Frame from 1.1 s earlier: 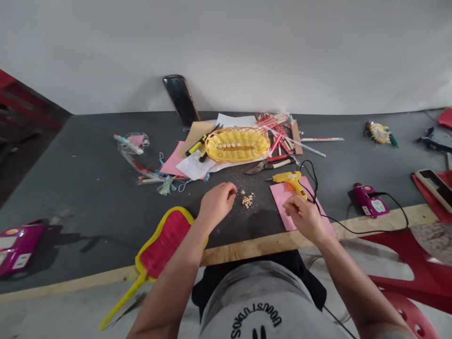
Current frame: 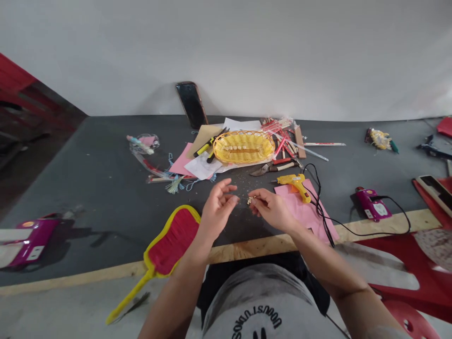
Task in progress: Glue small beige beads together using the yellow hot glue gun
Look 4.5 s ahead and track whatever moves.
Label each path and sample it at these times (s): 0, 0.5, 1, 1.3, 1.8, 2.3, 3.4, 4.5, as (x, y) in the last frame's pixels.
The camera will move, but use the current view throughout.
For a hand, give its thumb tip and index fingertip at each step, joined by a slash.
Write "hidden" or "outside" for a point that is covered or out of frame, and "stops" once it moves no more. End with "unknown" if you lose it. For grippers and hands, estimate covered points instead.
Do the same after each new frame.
yellow hot glue gun: (294, 182) (294, 182) (294, 182) (294, 182) (294, 182) (294, 182) (293, 180) (287, 194)
left hand: (237, 197)/(234, 182) (250, 207)/(247, 195) (233, 205)/(235, 205) (225, 202)/(226, 201) (243, 211)/(244, 209) (238, 209)/(242, 208) (256, 195)/(258, 192) (253, 201)/(251, 199)
right hand: (252, 201)/(247, 199) (252, 209)/(241, 204) (285, 187)/(281, 182) (306, 199)/(305, 205) (251, 215)/(251, 220) (329, 252)/(323, 249) (299, 192)/(301, 188) (286, 205)/(281, 204)

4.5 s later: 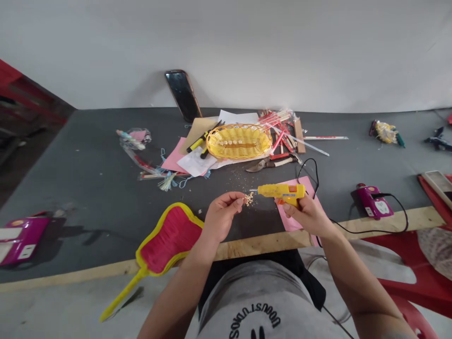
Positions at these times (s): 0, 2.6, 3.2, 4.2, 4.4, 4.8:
yellow hot glue gun: (282, 192) (279, 199) (285, 183) stops
small cluster of glued beige beads: hidden hidden (229, 203) (233, 208) (238, 209) (245, 211)
small beige bead: (245, 197) (245, 201) (219, 202) (226, 209) hidden hidden
left hand: (246, 199)/(244, 197) (247, 201)/(243, 200) (219, 201)/(216, 200) (226, 209)/(224, 208) (235, 211)/(234, 211) (240, 212)/(243, 214)
right hand: (282, 204)/(276, 202) (278, 211)/(279, 214) (294, 188)/(295, 189) (232, 211)/(230, 206) (237, 213)/(234, 209) (244, 213)/(240, 212)

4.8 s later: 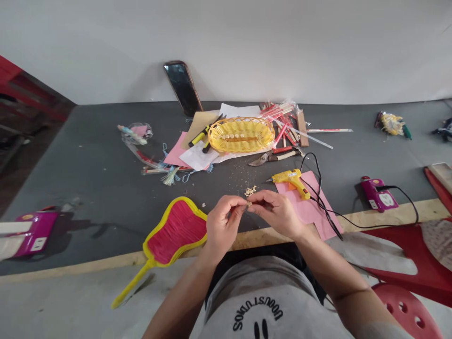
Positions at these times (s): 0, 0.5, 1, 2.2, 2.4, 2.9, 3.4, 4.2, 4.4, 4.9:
small cluster of glued beige beads: (249, 203) (252, 204) (253, 208) (256, 212) (256, 213) (256, 213) (258, 211) (255, 206) stops
left hand: (244, 205)/(247, 206) (247, 204)/(249, 205) (250, 207)/(252, 210) (256, 215)/(254, 214) (255, 214)/(253, 216) (254, 214)/(254, 217) (249, 213)/(251, 209) (243, 205)/(243, 200) (239, 201)/(242, 195) (245, 195)/(247, 197)
right hand: (248, 205)/(244, 205) (254, 208)/(250, 204) (254, 210)/(250, 208) (257, 213)/(253, 212) (256, 216)/(253, 213) (255, 217)/(254, 215) (257, 215)/(254, 212) (257, 208)/(254, 207) (259, 208)/(255, 208) (270, 201)/(266, 197)

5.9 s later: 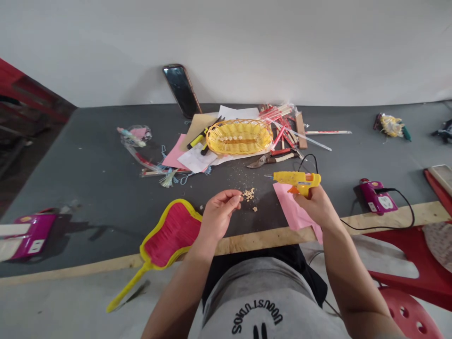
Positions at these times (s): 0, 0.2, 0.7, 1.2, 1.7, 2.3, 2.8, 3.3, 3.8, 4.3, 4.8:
yellow hot glue gun: (292, 182) (292, 183) (278, 195) (279, 193) (279, 194) (279, 194) (279, 194) (282, 193) (288, 183) stops

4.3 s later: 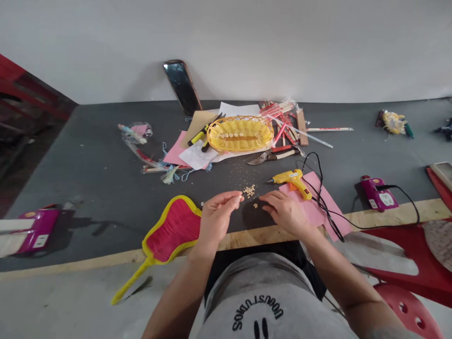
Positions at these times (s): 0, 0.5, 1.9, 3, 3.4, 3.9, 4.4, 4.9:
left hand: (240, 197)/(238, 193) (242, 201)/(243, 195) (247, 208)/(246, 192) (251, 211)/(252, 215) (254, 209)/(254, 216) (255, 207)/(259, 209) (258, 213)/(258, 217) (255, 216)/(256, 216)
right hand: (267, 204)/(258, 200) (251, 200)/(249, 198) (254, 203)/(250, 203) (253, 215)/(249, 209) (254, 214)/(251, 209) (257, 210)/(253, 205) (257, 215)/(251, 210) (258, 215)/(250, 208)

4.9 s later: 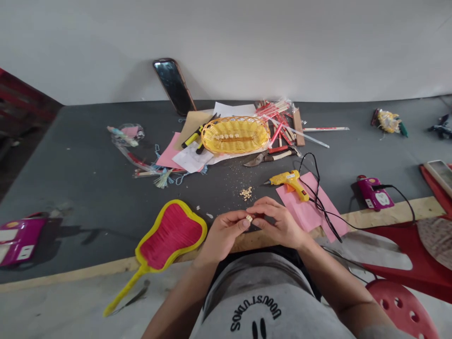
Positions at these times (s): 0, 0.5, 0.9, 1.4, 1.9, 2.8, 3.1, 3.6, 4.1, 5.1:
small cluster of glued beige beads: (249, 218) (249, 219) (251, 218) (241, 207) (245, 209) (268, 192) (274, 190) (270, 195) (267, 195) (262, 198)
left hand: (251, 221)/(252, 220) (250, 221)/(251, 220) (252, 220)/(253, 218) (243, 210)/(246, 209) (245, 210)/(249, 210) (227, 199)/(252, 205) (222, 200)/(243, 202) (234, 209)/(234, 210) (241, 220)/(250, 207) (193, 218)/(236, 196)
right hand: (254, 220)/(246, 213) (255, 218)/(248, 219) (260, 212)/(259, 219) (252, 211)/(250, 211) (256, 209)/(254, 216) (269, 193)/(264, 190) (276, 190)/(272, 190) (272, 194)/(268, 194) (270, 194)/(266, 194) (264, 198)/(262, 195)

